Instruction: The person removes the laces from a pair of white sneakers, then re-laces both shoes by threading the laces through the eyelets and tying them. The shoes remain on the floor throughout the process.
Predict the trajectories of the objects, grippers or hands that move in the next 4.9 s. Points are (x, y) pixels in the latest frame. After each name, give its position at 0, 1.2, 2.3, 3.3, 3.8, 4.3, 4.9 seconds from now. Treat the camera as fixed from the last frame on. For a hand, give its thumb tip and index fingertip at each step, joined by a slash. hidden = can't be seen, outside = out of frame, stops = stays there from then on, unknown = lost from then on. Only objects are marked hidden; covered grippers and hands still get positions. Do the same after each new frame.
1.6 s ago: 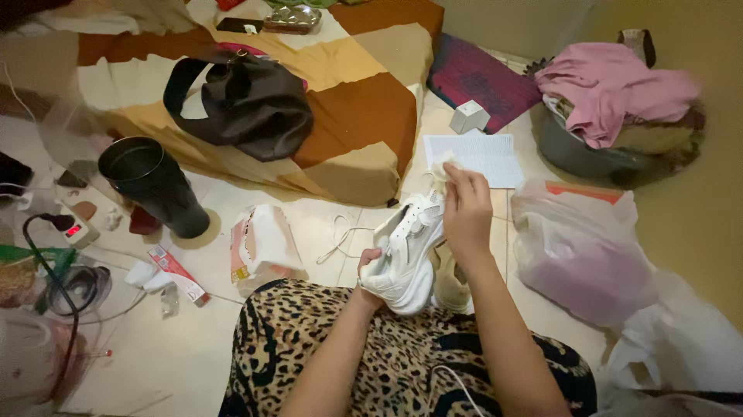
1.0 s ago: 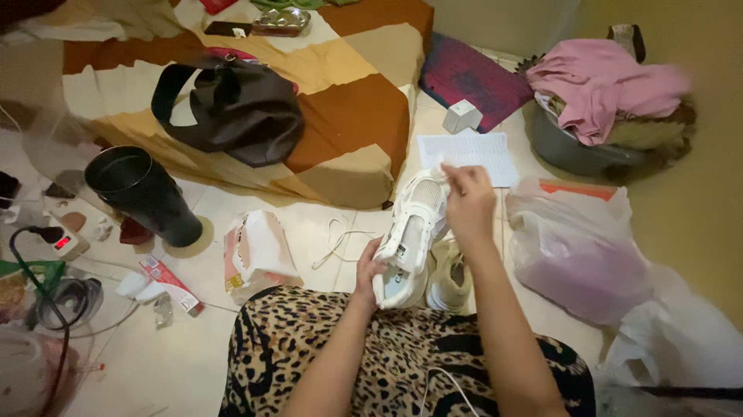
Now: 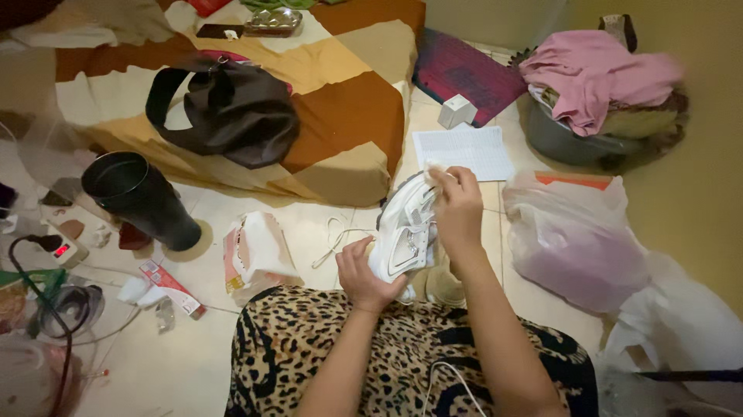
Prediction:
white sneaker: (405, 229) (403, 226) (413, 231) (408, 229) (398, 228) (375, 227) (367, 227)
crumpled white wipe: (433, 176) (396, 212) (435, 188) (451, 182) (424, 196) (394, 226) (391, 261)
left hand: (400, 270)/(370, 239) (403, 266)/(370, 240) (405, 271)/(370, 240) (398, 270)/(363, 231) (370, 261)/(374, 232) (348, 257)/(369, 231) (340, 255)/(364, 229)
right hand: (441, 195)/(433, 174) (408, 232)/(397, 213) (452, 210)/(441, 187) (459, 195)/(453, 179) (436, 208)/(431, 190) (400, 229)/(392, 217) (405, 274)/(393, 268)

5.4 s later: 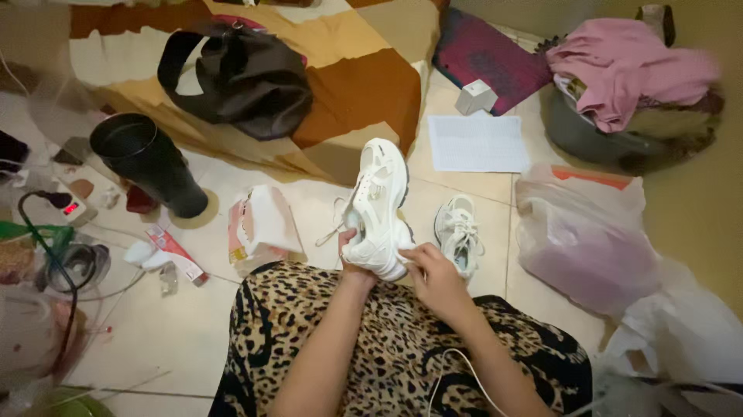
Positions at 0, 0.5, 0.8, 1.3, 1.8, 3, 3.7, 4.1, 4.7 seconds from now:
white sneaker: (377, 208) (383, 210) (393, 228) (410, 245) (422, 241) (408, 239) stops
white shoelace: (334, 226) (334, 226) (334, 226) (334, 226) (369, 219) (586, 315) (200, 221) (536, 328) (702, 294)
crumpled white wipe: (398, 254) (411, 259) (445, 261) (490, 264) stops
left hand: (351, 229)/(376, 212) (357, 232)/(377, 219) (383, 236)/(375, 228) (406, 253)/(387, 253) (379, 227)/(373, 225) (452, 222)/(456, 209) (44, 148)/(56, 165) (371, 225)/(371, 223) (334, 183)/(334, 189)
right hand: (408, 264)/(400, 252) (412, 277)/(408, 261) (497, 241)/(494, 232) (425, 278)/(430, 263) (429, 273)/(437, 261) (461, 195)/(434, 202) (706, 221)/(704, 240) (520, 213)/(509, 195) (629, 209)/(617, 228)

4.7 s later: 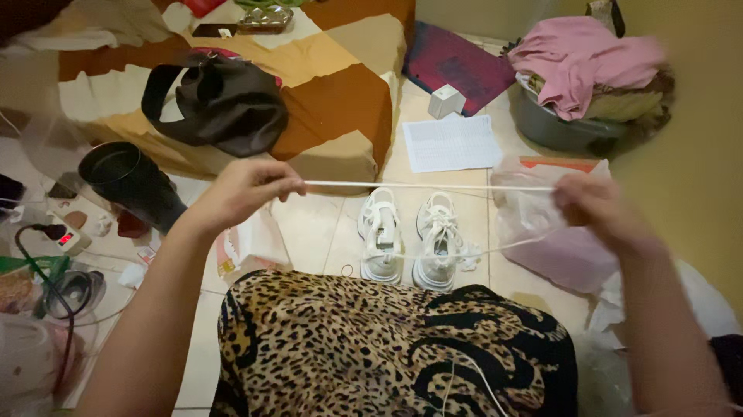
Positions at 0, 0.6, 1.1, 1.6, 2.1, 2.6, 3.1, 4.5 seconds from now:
white shoelace: (424, 186) (411, 238) (427, 224) (417, 219) (403, 226) (405, 230) (398, 230) (395, 223)
left hand: (295, 185)/(298, 191) (383, 212)/(387, 202) (393, 215)/(385, 218) (384, 238)/(378, 224) (392, 247)/(391, 231) (394, 255)/(393, 236) (388, 235)/(388, 237) (387, 221)/(386, 222)
right hand: (573, 187)/(567, 205) (439, 215)/(434, 207) (430, 204)/(420, 210) (416, 219)/(409, 225) (405, 229)/(405, 233) (406, 233)/(407, 238) (399, 232)/(401, 235) (395, 232)/(396, 225)

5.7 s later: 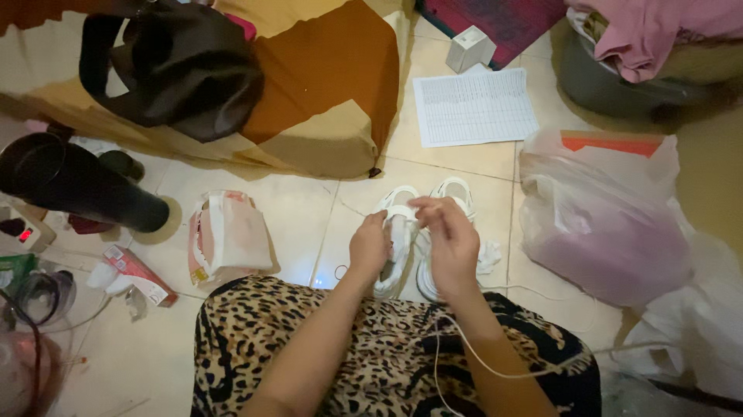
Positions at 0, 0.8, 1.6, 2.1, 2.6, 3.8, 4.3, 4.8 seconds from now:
white sneaker: (395, 237) (387, 243) (385, 242) (385, 242) (387, 244) (380, 243) (383, 242) (389, 243)
white shoelace: (409, 211) (378, 224) (394, 224) (399, 227) (381, 216) (285, 254) (308, 295) (342, 251)
left hand: (386, 225)/(384, 211) (374, 214)/(370, 217) (377, 216)/(376, 217) (380, 212)/(379, 215) (363, 203)/(361, 205) (51, 311)/(70, 300) outside outside
right hand: (423, 210)/(414, 206) (391, 219)/(389, 222) (386, 218)/(390, 220) (387, 217)/(390, 216) (380, 221)/(386, 209) (387, 225)/(392, 207) (389, 225)/(393, 206) (488, 217)/(488, 213)

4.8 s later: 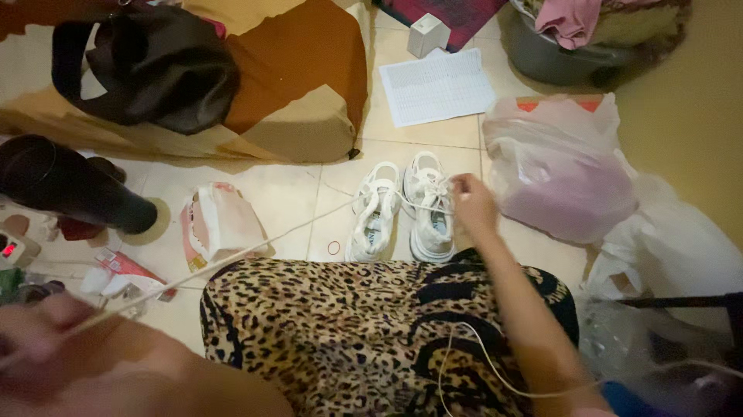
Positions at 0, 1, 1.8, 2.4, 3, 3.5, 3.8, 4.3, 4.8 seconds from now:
white shoelace: (331, 212) (330, 232) (333, 225) (332, 226) (335, 219) (442, 181) (437, 198) (504, 221) (511, 241)
left hand: outside/(26, 344) (171, 249)/(156, 263) (300, 176)/(305, 170) (312, 201)/(311, 197) (312, 205)/(311, 201) (354, 212)/(352, 207) (385, 203)/(382, 196) (390, 195)/(392, 192) (384, 191)/(388, 187)
right hand: (456, 184)/(456, 182) (557, 180)/(546, 165) (422, 212)/(420, 207) (345, 230)/(350, 230) (344, 231)/(349, 229) (499, 135)/(490, 150) (594, 156)/(572, 165) (644, 205)/(607, 216) outside/(723, 270)

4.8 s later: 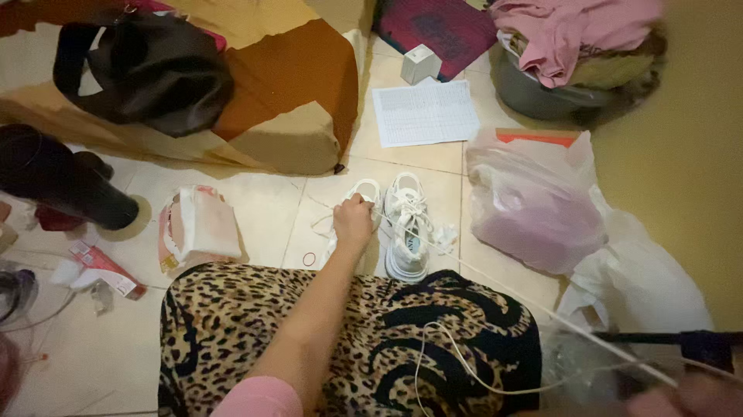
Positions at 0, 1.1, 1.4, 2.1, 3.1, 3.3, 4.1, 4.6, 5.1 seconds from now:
white sneaker: (358, 220) (336, 243) (336, 243) (336, 243) (346, 233) (348, 237) (353, 238) stops
white shoelace: (470, 266) (360, 232) (366, 237) (369, 232) (360, 234) (354, 235) (353, 217) (366, 214) (371, 252)
left hand: (366, 210)/(371, 206) (341, 173)/(343, 163) (358, 207)/(356, 196) (352, 204)/(349, 196) (343, 218)/(338, 219) (348, 222)/(345, 217) (351, 228)/(350, 210) (351, 224)/(339, 211) (344, 219)/(343, 216)
right hand: (693, 313)/(661, 308) (388, 192)/(384, 188) (384, 218)/(381, 216) (410, 232)/(398, 209) (368, 211)/(362, 217) (349, 210)/(362, 228) (350, 188)/(352, 200) (396, 175)/(389, 187) (383, 210)/(378, 218)

